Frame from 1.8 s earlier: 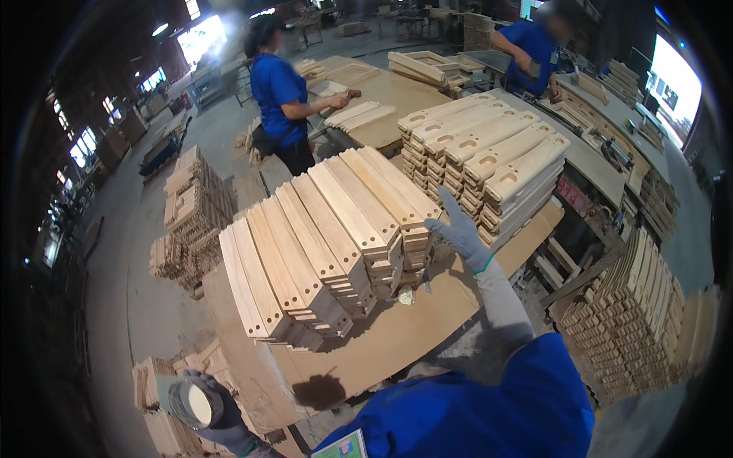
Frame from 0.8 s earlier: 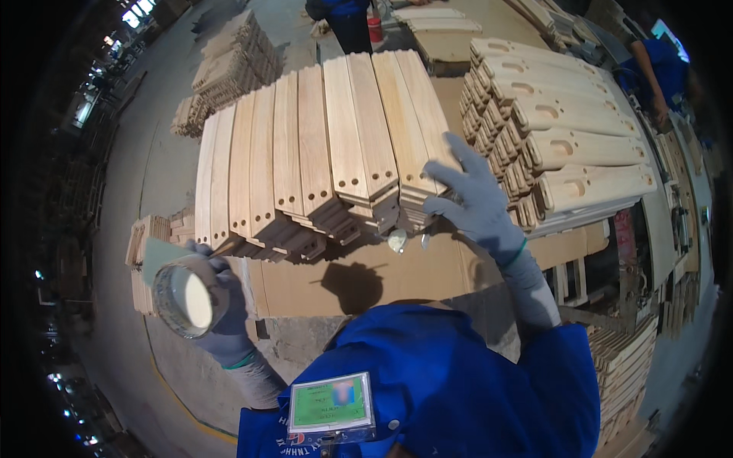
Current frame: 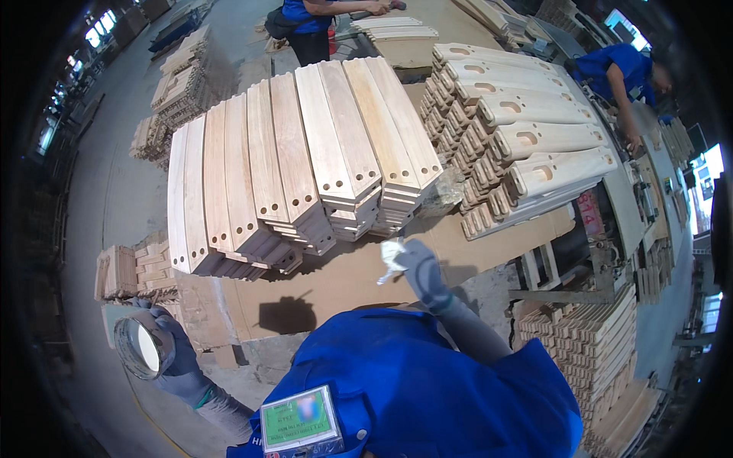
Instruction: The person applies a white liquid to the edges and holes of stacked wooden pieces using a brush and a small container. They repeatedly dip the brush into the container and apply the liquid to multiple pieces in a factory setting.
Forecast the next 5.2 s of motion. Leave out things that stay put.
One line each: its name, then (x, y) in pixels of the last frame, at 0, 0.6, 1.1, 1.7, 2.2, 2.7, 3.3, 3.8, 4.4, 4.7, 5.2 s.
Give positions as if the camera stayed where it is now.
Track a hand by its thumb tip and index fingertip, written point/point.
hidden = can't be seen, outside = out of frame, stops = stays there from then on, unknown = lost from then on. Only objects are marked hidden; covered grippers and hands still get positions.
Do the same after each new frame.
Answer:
round cup of white glue: (142, 347) (140, 335) (142, 346) (142, 342) (144, 348) (145, 350) (146, 353) (148, 355) stops
flat green scraper card: (116, 318) (113, 309) (118, 321) (117, 316) (118, 323) (120, 326) (120, 331) (122, 333) (123, 337) stops
small whitish applicator: (393, 254) (456, 180) (452, 171) (449, 170) (429, 172) (375, 178) (350, 184) (304, 202) (278, 209) (271, 208) (244, 228)
left hand: (134, 345)/(136, 308) (127, 335)/(129, 292) (132, 344)/(135, 307) (131, 343)/(131, 306) (132, 345)/(136, 309) (133, 349)/(132, 312) (135, 355)/(134, 313) (135, 359)/(137, 315) (139, 360)/(137, 320) (141, 366)/(139, 326) (138, 359)/(139, 321)
right hand: (399, 256)/(397, 255) (473, 175)/(461, 163) (453, 173)/(449, 161) (449, 175)/(449, 165) (427, 179)/(429, 168) (379, 184)/(381, 168) (361, 189)/(362, 172) (323, 203)/(320, 187) (309, 212)/(297, 192) (304, 205)/(289, 190) (280, 225)/(265, 208)

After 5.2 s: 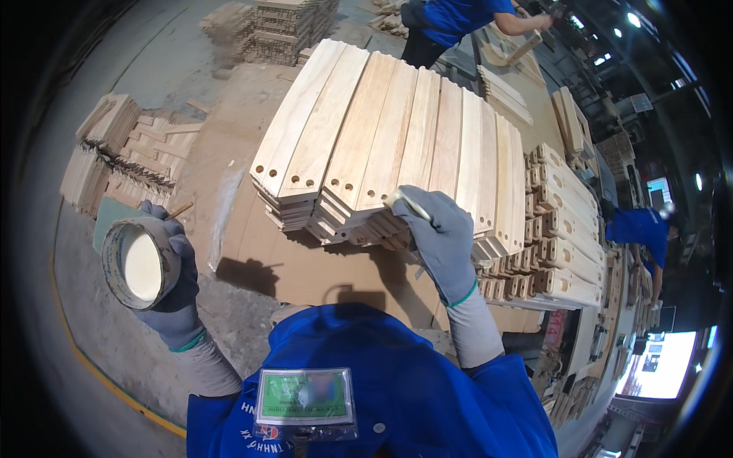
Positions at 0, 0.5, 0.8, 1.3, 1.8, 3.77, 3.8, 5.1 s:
round cup of white glue: (140, 263) (140, 265) (140, 264) (140, 264) (134, 273) (129, 283) (129, 283) (272, 270)
flat green scraper card: (112, 219) (111, 223) (109, 224) (107, 226) (100, 245) (95, 258) (96, 258) (243, 184)
thin wooden glue brush: (176, 213) (175, 214) (173, 216) (173, 214) (160, 223) (150, 233) (150, 234) (347, 240)
small whitish applicator: (404, 203) (396, 199) (368, 188) (363, 187) (371, 143) (284, 173) (286, 174) hidden
left hand: (118, 256)/(145, 205) (120, 262)/(144, 208) (116, 267)/(142, 209) (113, 265)/(142, 208) (106, 278)/(132, 223) (106, 290)/(123, 235) (106, 290)/(123, 235) (242, 257)/(296, 196)
right hand: (407, 215)/(405, 191) (402, 205)/(398, 187) (378, 196)/(368, 175) (379, 196)/(366, 176) (379, 151)/(377, 127) (307, 179)/(289, 168) (308, 180)/(290, 169) (407, 287)/(403, 253)

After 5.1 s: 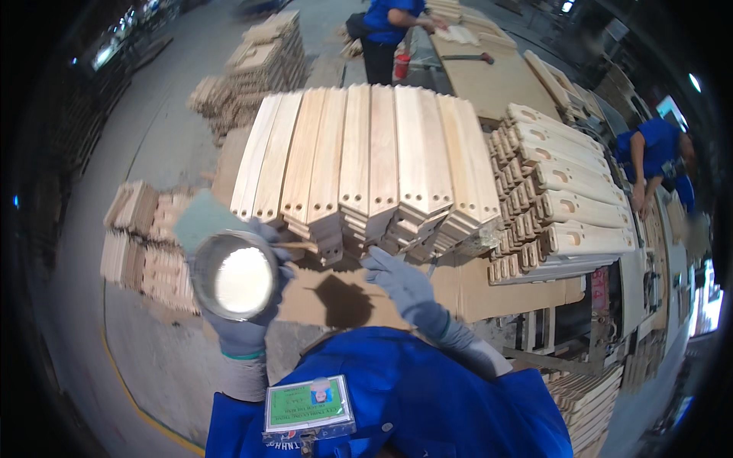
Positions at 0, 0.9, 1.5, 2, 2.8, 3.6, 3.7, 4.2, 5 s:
round cup of white glue: (236, 276) (256, 224) (207, 241) (175, 243) (182, 251) (180, 255) (180, 255) (176, 257) (183, 256)
flat green scraper card: (204, 222) (195, 183) (149, 211) (129, 221) (148, 236) (146, 241) (145, 241) (142, 243) (149, 240)
thin wooden glue brush: (289, 245) (407, 234) (273, 266) (230, 299) (218, 171) (234, 167) (234, 166) (225, 169) (256, 160)
left hand: (207, 266)/(249, 223) (200, 215)/(234, 180) (152, 243)/(189, 195) (138, 245)/(157, 206) (152, 254)/(168, 225) (149, 258)/(168, 229) (150, 258)/(169, 229) (146, 261)/(166, 231) (153, 257)/(171, 228)
right hand: (383, 280)/(375, 250) (411, 235)/(424, 225) (281, 270)/(291, 255) (221, 305)/(225, 307) (200, 178)/(222, 183) (214, 178)/(240, 182) (214, 178)/(241, 182) (207, 180)/(228, 183) (233, 167)/(259, 173)

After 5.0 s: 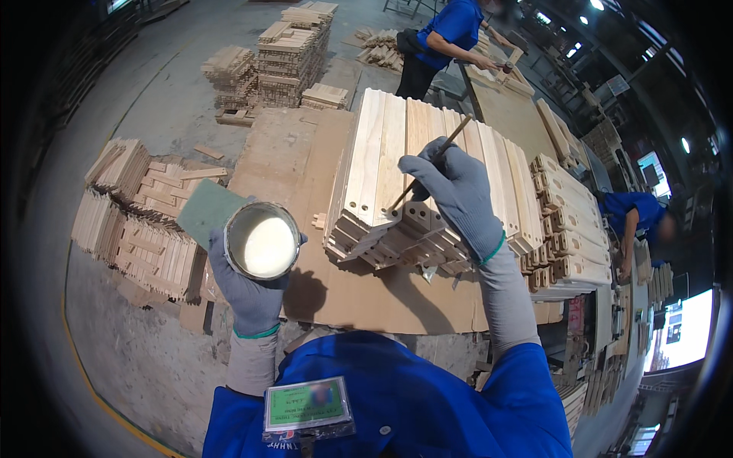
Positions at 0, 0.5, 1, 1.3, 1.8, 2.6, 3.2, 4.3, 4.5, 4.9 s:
round cup of white glue: (262, 242) (264, 240) (266, 241) (293, 236) (315, 239) (293, 235) (288, 235) (290, 234) stops
flat green scraper card: (210, 212) (213, 208) (213, 208) (237, 197) (244, 203) (244, 200) (243, 201) (248, 199) (251, 195) (253, 196)
thin wooden glue brush: (429, 164) (432, 170) (422, 169) (456, 196) (415, 290) (461, 173) (469, 173) (484, 175) (490, 182) (481, 184)
left hand: (215, 237)/(246, 203) (213, 236)/(250, 202) (214, 235)/(252, 202) (239, 224)/(277, 198) (251, 230)/(298, 190) (242, 224)/(287, 203) (240, 222)/(287, 203) (243, 221)/(290, 199) (246, 218)/(294, 197) (249, 219)/(296, 198)
right hand: (406, 161)/(416, 175) (409, 171)/(419, 182) (397, 170)/(409, 182) (449, 190)/(448, 193) (425, 301)/(425, 294) (445, 170)/(445, 182) (454, 170)/(454, 180) (473, 167)/(467, 173) (480, 176)/(476, 182) (465, 183)/(465, 192)

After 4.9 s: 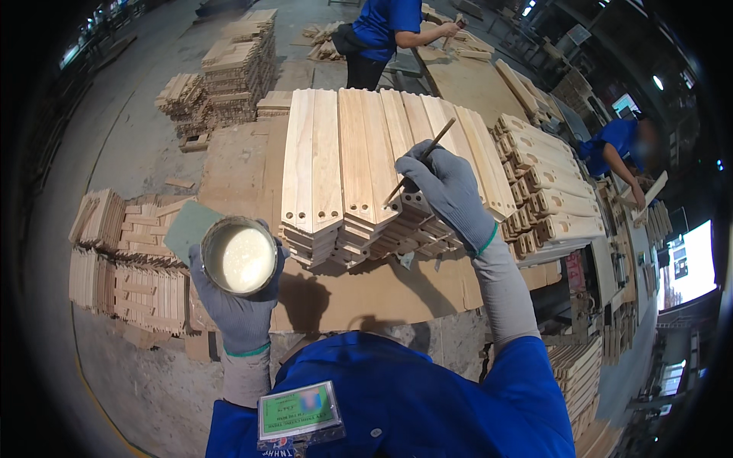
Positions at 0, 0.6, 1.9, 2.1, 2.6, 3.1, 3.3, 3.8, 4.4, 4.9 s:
round cup of white glue: (239, 256) (243, 256) (372, 235) (363, 234) (317, 241) (302, 246) (300, 246) (305, 246) (330, 233) (375, 231)
flat green scraper card: (192, 230) (196, 227) (298, 198) (288, 233) (260, 222) (249, 227) (248, 226) (253, 225) (274, 208) (314, 187)
thin wooden glue brush: (420, 161) (437, 164) (474, 238) (485, 257) (449, 150) (433, 153) (434, 153) (416, 150) (489, 151) (482, 219)
left hand: (194, 253)/(234, 222) (197, 251)/(238, 221) (307, 229)/(339, 185) (311, 251)/(328, 195) (268, 246)/(296, 208) (255, 253)/(279, 213) (256, 252)/(279, 214) (280, 250)/(284, 211) (283, 233)/(303, 204) (323, 220)/(357, 185)
right hand: (400, 165)/(407, 174) (421, 164)/(424, 169) (475, 244)/(476, 238) (487, 255)/(489, 252) (435, 155)/(437, 160) (423, 160)/(428, 165) (427, 162)/(426, 165) (407, 163)/(412, 163) (481, 146)/(475, 148) (474, 223)/(471, 220)

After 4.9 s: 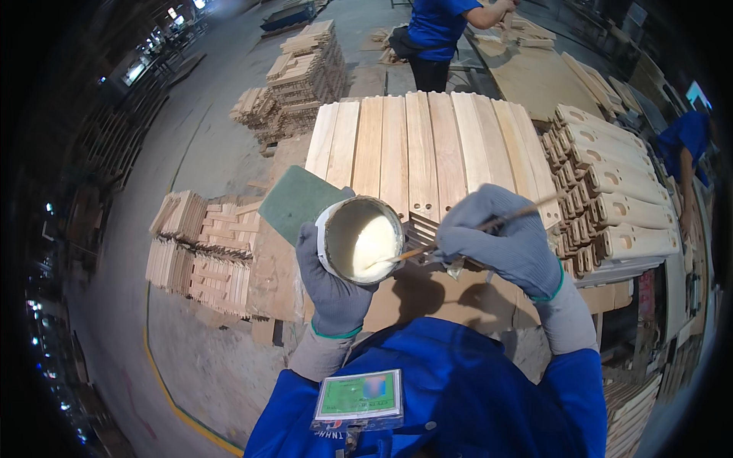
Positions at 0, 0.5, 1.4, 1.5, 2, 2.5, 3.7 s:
round cup of white glue: (360, 240) (361, 240) (325, 238) (325, 237) (320, 242) (325, 237) (383, 231)
flat green scraper card: (298, 202) (320, 206) (285, 207) (286, 206) (282, 211) (288, 204) (324, 204)
thin wooden glue brush: (464, 234) (488, 178) (482, 155) (477, 160) (514, 152) (492, 159) (488, 220)
left hand: (305, 230)/(344, 197) (315, 227)/(360, 208) (309, 233)/(327, 205) (304, 231)/(326, 206) (280, 238)/(320, 210) (290, 233)/(324, 204) (324, 226)/(365, 193)
right hand: (449, 238)/(451, 235) (505, 154)/(495, 155) (467, 160)/(471, 165) (464, 168)/(470, 170) (502, 144)/(501, 152) (484, 168)/(483, 158) (516, 209)/(517, 209)

